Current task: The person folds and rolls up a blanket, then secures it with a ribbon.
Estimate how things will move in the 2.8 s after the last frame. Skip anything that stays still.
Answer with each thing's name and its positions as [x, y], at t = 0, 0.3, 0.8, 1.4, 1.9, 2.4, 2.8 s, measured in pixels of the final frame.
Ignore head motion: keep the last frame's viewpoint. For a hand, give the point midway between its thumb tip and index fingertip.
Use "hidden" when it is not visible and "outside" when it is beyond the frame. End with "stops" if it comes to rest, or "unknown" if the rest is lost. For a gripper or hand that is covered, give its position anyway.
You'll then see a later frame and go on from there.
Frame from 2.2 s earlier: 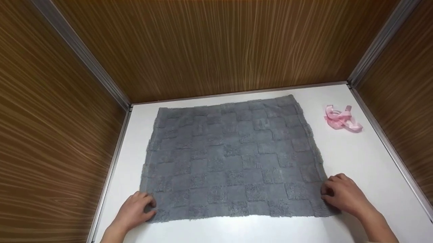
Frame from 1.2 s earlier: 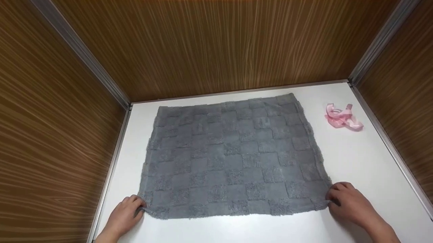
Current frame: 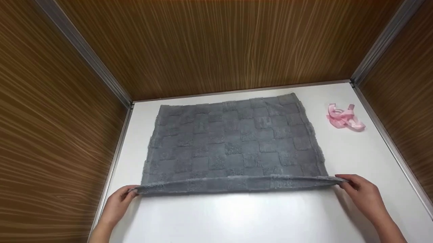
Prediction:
left hand: [141, 187] [137, 179] [131, 167] [124, 163] [119, 166] [122, 161] [126, 147]
right hand: [342, 177] [346, 169] [348, 155] [355, 149] [362, 153] [360, 148] [353, 132]

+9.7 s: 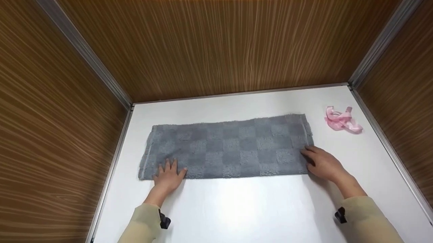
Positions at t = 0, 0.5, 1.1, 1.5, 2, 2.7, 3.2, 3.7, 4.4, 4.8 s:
left hand: [184, 162] [182, 153] [185, 149] [200, 156] [198, 154] [200, 153] [242, 166] [282, 190] [292, 192] [291, 190]
right hand: [308, 155] [305, 164] [303, 158] [301, 150] [299, 158] [303, 154] [310, 140] [309, 138] [306, 139] [305, 141]

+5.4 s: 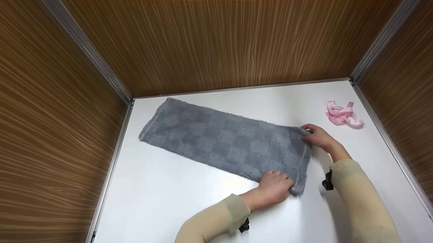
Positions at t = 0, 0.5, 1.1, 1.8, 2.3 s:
left hand: [292, 185] [293, 185] [290, 180] [269, 163] [274, 164]
right hand: [304, 132] [304, 135] [309, 123] stops

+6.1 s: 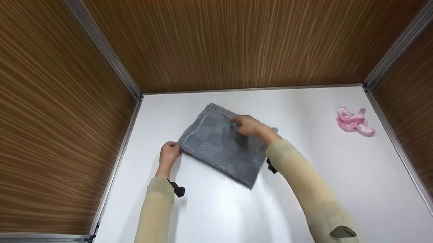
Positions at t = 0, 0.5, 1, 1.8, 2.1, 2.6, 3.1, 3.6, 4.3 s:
gray checkered blanket: [227, 144] [227, 143] [227, 143] [227, 143] [227, 143] [227, 143] [228, 143] [230, 142] [242, 145]
left hand: [182, 143] [202, 141] [208, 145] [234, 155] [252, 169] [259, 176] [238, 157] [218, 147] [227, 135]
right hand: [237, 123] [256, 134] [266, 139] [271, 135] [274, 135] [274, 141] [273, 142] [274, 145] [282, 168]

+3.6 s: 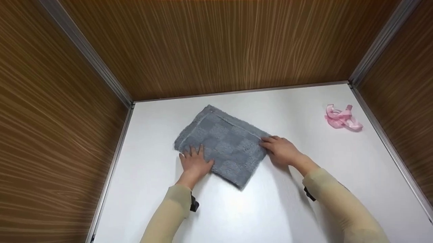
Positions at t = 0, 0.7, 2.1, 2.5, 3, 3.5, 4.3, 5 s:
gray checkered blanket: [223, 145] [235, 147] [242, 147] [241, 145] [241, 143] [240, 141] stops
left hand: [211, 150] [220, 138] [225, 178] [223, 173] [220, 169] [218, 164] [216, 159] [216, 157]
right hand: [266, 145] [275, 168] [273, 175] [274, 172] [275, 167] [274, 161] [273, 151] [273, 150]

